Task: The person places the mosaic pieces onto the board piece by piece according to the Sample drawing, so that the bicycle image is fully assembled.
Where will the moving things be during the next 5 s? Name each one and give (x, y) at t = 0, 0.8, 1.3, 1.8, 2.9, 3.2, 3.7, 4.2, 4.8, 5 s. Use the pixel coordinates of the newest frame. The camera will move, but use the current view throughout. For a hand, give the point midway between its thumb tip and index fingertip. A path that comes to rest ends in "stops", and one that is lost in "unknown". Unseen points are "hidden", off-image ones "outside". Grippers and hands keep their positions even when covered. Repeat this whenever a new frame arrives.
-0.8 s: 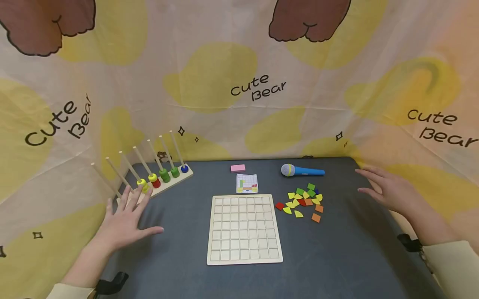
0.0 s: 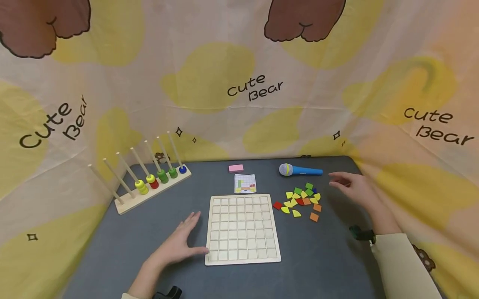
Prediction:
green square tile: (309, 186) (309, 186) (308, 186) (309, 184) (286, 184) (276, 187) (252, 197) (232, 203) (223, 214) (224, 214)
left hand: (201, 231) (212, 243) (211, 244) unknown
right hand: (328, 181) (309, 184) (307, 185) (307, 184) (285, 182) (274, 185) (250, 195) (230, 203) (221, 212) (221, 213)

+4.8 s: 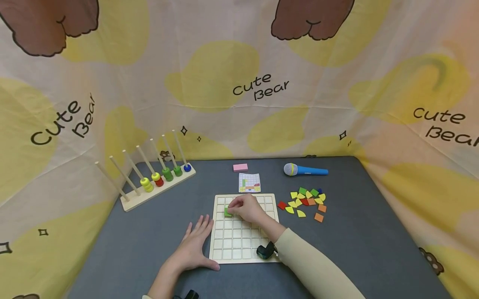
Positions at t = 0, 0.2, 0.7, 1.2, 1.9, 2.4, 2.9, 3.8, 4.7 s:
right hand: (225, 211) (225, 212) (225, 215) (226, 211) (256, 193) (274, 189) (297, 185) (312, 191) (311, 185)

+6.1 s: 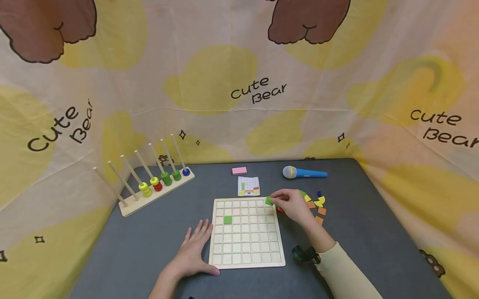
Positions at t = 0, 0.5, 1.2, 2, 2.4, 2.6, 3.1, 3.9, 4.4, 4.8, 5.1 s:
green square tile: (269, 201) (252, 211) (230, 224) (227, 228) stops
right hand: (268, 199) (250, 209) (229, 222) (224, 227) (225, 224) (229, 219) (259, 204) (293, 209) (299, 215) stops

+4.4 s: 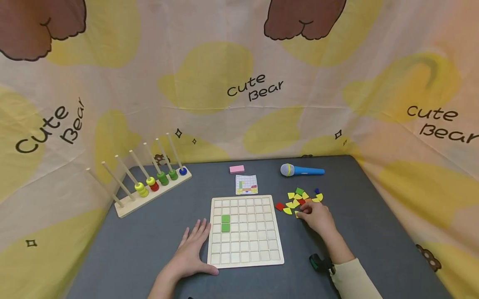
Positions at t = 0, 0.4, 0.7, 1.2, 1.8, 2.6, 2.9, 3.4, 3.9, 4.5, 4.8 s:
yellow quarter-circle tile: (298, 214) (297, 214) (297, 214) (295, 212) (272, 210) (241, 212) (238, 215) (234, 217) stops
right hand: (297, 213) (295, 215) (295, 216) (294, 212) (269, 209) (239, 215) (235, 215) (231, 216) (232, 217) (236, 209) (248, 200)

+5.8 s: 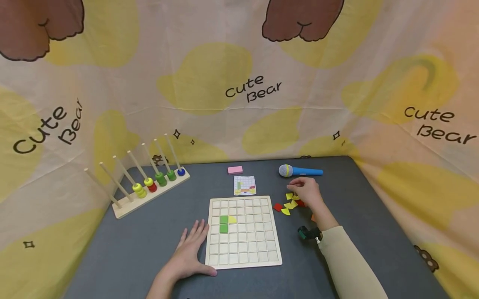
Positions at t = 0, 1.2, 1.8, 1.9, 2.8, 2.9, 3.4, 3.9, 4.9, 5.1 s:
green square tile: hidden (297, 192) (295, 187) (293, 189) (269, 203) (266, 205) (252, 216) (232, 229) (222, 238) (223, 238)
right hand: (287, 186) (297, 193) (293, 187) (292, 188) (268, 203) (265, 205) (250, 215) (230, 228) (219, 237) (220, 237)

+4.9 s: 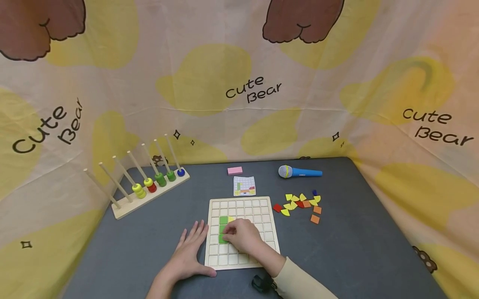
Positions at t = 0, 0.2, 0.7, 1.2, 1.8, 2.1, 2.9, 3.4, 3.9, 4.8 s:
yellow quarter-circle tile: (285, 213) (285, 213) (285, 213) (285, 213) (285, 213) (285, 213) (285, 212) (285, 208) (275, 211) (239, 224)
right hand: (219, 238) (220, 238) (222, 235) (244, 212) (265, 205) (278, 207) (283, 213) (280, 209) (271, 211) (236, 226)

